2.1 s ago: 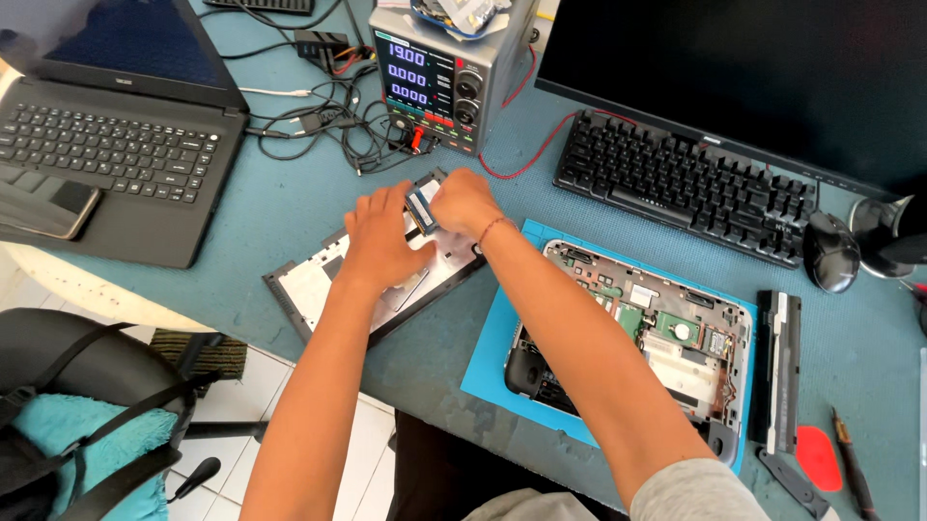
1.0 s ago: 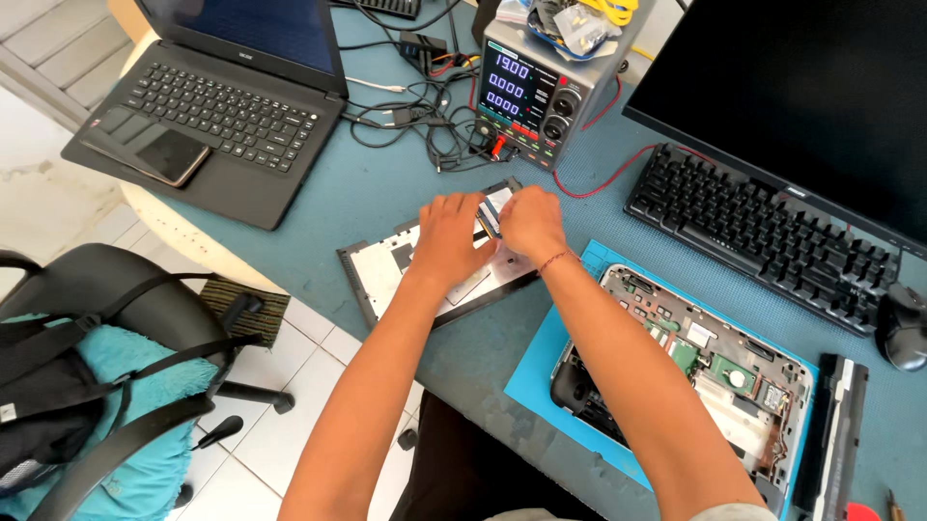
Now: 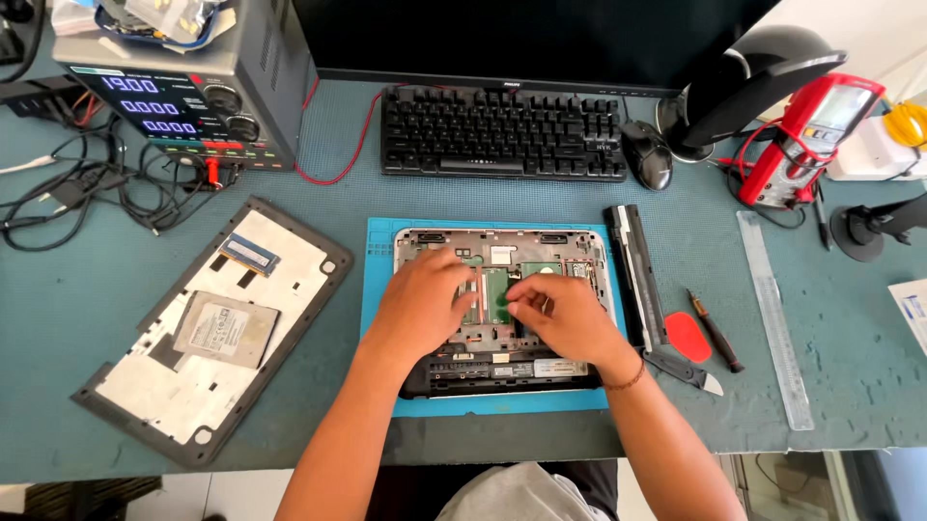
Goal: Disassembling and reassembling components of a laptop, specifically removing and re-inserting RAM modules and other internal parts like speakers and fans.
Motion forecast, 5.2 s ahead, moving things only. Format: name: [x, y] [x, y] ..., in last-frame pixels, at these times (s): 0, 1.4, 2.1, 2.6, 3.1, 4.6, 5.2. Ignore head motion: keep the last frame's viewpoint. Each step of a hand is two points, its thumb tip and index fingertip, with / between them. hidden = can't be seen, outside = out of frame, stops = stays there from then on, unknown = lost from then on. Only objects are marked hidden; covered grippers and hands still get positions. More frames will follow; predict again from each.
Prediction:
left hand: [473, 293]/[470, 284] [498, 352]/[460, 324] [501, 352]/[458, 328] [503, 354]/[460, 329] [500, 354]/[459, 325] [469, 310]/[458, 311] [455, 296]/[444, 289]
right hand: [515, 309]/[507, 299] [463, 262]/[472, 266] [465, 266]/[475, 267] [465, 271]/[465, 266] [463, 269]/[460, 265] [467, 269]/[460, 269] [458, 281]/[449, 285]

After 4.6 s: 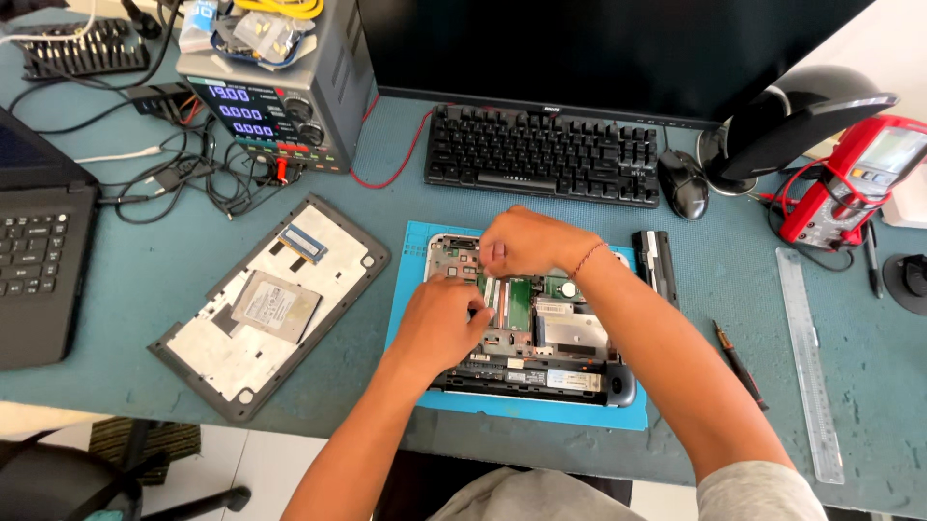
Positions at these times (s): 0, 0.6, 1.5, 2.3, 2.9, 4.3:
green RAM module: [488, 295] [484, 299] [487, 300] [488, 302] [484, 303] [330, 310]
left hand: [490, 312]/[480, 312] [478, 298]/[469, 290] [483, 295]/[469, 291] [481, 301]/[472, 309] [474, 300]/[470, 309] [321, 309]/[327, 308]
right hand: [492, 274]/[486, 273] [483, 284]/[474, 287] [480, 285]/[475, 287] [480, 285]/[477, 290] [477, 284]/[475, 289] [328, 290]/[326, 294]

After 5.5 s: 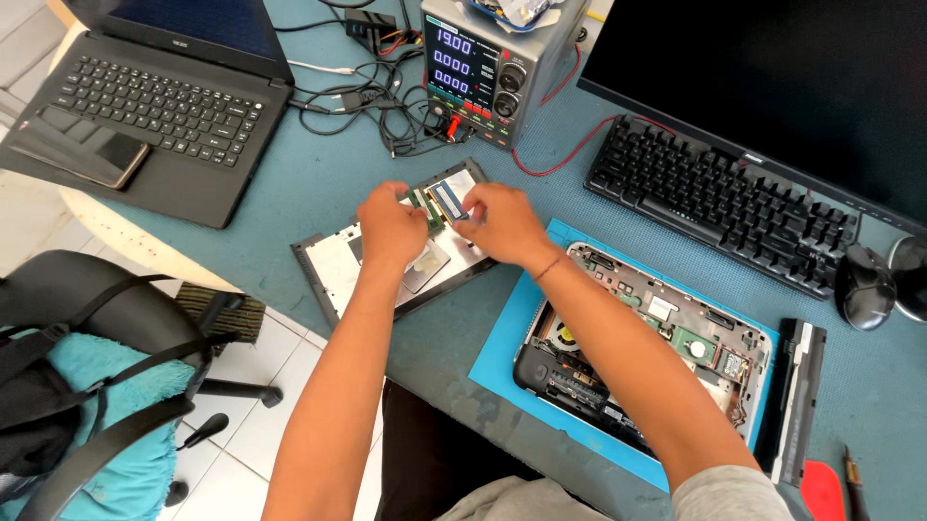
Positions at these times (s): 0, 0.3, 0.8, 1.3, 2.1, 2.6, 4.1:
left hand: [419, 209]/[404, 192] [416, 207]/[402, 195] [424, 215]/[405, 204] [427, 215]/[407, 205] [422, 205]/[405, 193] [512, 259]/[509, 254] [574, 303]/[571, 283]
right hand: [458, 227]/[465, 210] [440, 233]/[443, 225] [437, 235]/[438, 225] [437, 235]/[440, 225] [438, 237]/[438, 227] [527, 275]/[529, 276] [737, 383]/[744, 387]

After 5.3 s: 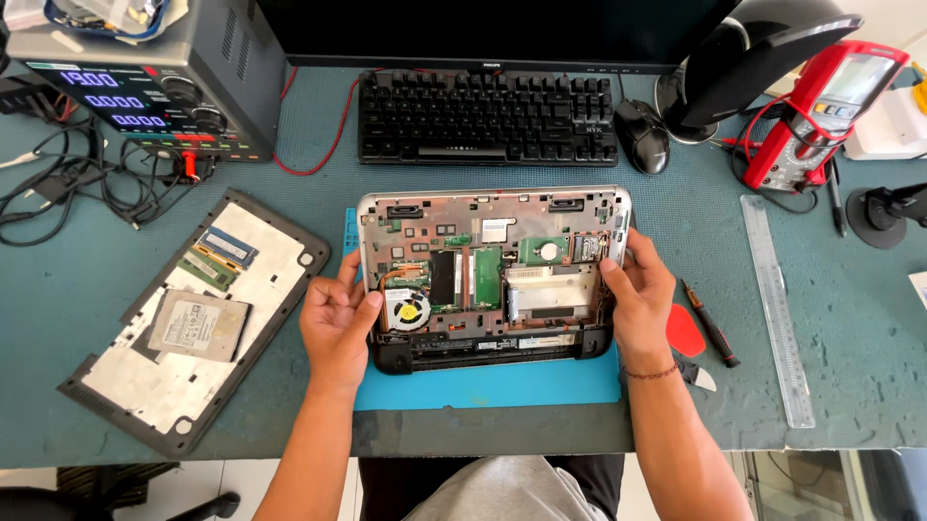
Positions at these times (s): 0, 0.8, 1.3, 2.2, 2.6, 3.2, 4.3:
left hand: [376, 297]/[342, 306] [375, 303]/[342, 318] [372, 302]/[344, 320] [368, 307]/[340, 327] [367, 309]/[340, 327] [375, 317]/[343, 336] [383, 320]/[367, 299]
right hand: [606, 260]/[615, 226] [608, 273]/[625, 229] [608, 271]/[624, 228] [611, 272]/[625, 231] [610, 273]/[625, 232] [605, 269]/[617, 231] [581, 275]/[600, 241]

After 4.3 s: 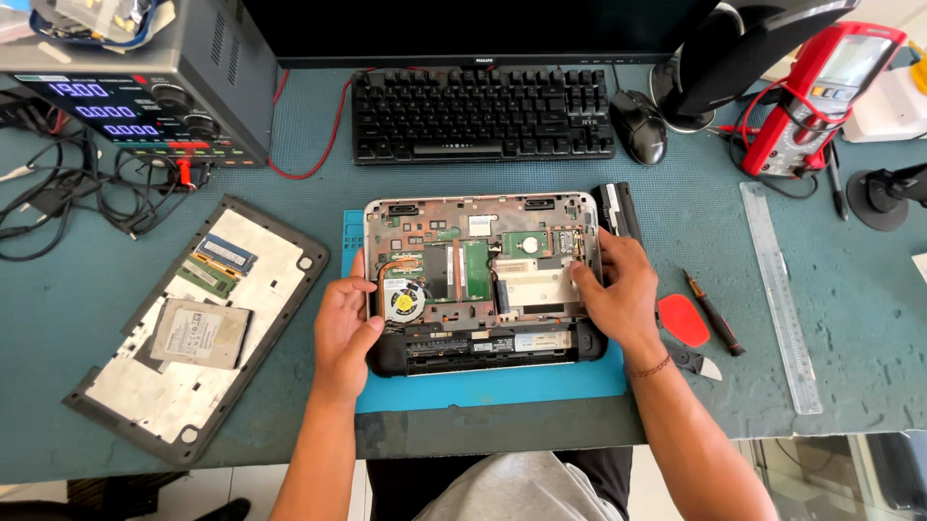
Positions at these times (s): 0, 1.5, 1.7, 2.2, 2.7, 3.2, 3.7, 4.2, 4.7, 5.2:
black screwdriver with brass tip: [713, 313] [714, 295] [674, 322] [666, 318] [631, 326] hidden hidden hidden hidden hidden
left hand: [385, 316]/[369, 296] [577, 372]/[570, 344] [586, 372]/[586, 334] [601, 343]/[606, 324] [590, 341]/[591, 337] [589, 344]/[592, 336] [588, 344]/[595, 339] [586, 347]/[588, 347] [586, 372]/[587, 343] [585, 366]/[583, 337]
right hand: [583, 264]/[601, 230] [713, 296]/[714, 290] [662, 324]/[650, 311] [644, 327]/[657, 291] [608, 325]/[608, 321] [603, 334]/[613, 332] [607, 327]/[624, 335] [596, 344]/[602, 342] [609, 341]/[635, 349] [610, 348]/[609, 350]

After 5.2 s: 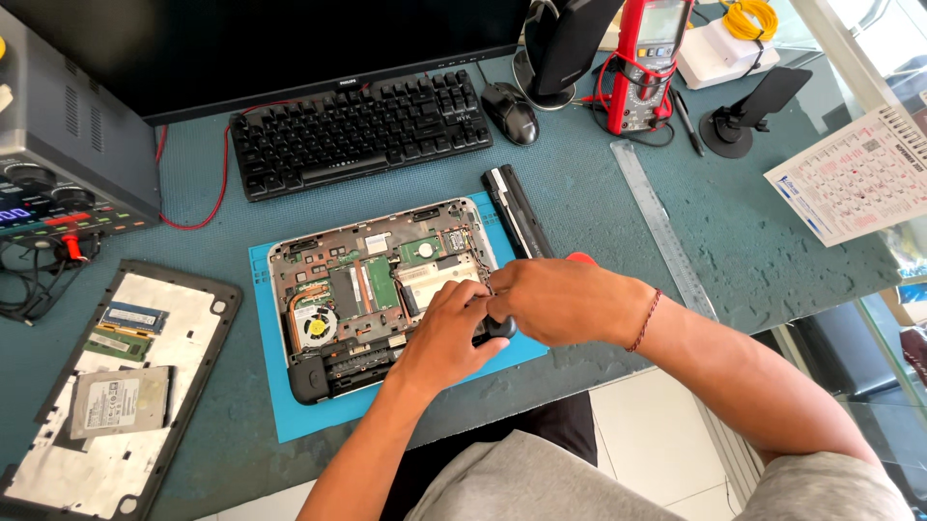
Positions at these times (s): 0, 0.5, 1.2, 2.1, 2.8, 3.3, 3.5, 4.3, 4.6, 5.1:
black screwdriver with brass tip: hidden hidden hidden hidden [528, 263] [541, 288] [541, 287] [533, 219] [550, 206] [582, 199]
long black laptop battery: [517, 220] [517, 220] [517, 220] [517, 220] [517, 220] [517, 220] [517, 220] [519, 212] [536, 201] [567, 183]
left hand: [500, 337]/[494, 311] [499, 340]/[494, 316] [499, 339]/[493, 307] [504, 336]/[493, 307] [488, 302]/[488, 302] [481, 298]/[484, 297] [487, 288]/[490, 287] [499, 224]/[485, 228] [498, 211]/[486, 212] [485, 212]/[476, 210]
right hand: [514, 315]/[515, 317] [491, 325]/[502, 303] [496, 309]/[504, 297] [515, 301]/[496, 299] [531, 257]/[518, 229] [543, 297]/[528, 288] [545, 296]/[536, 295] [522, 246]/[542, 237] [535, 235]/[557, 228] [569, 214]/[586, 215]

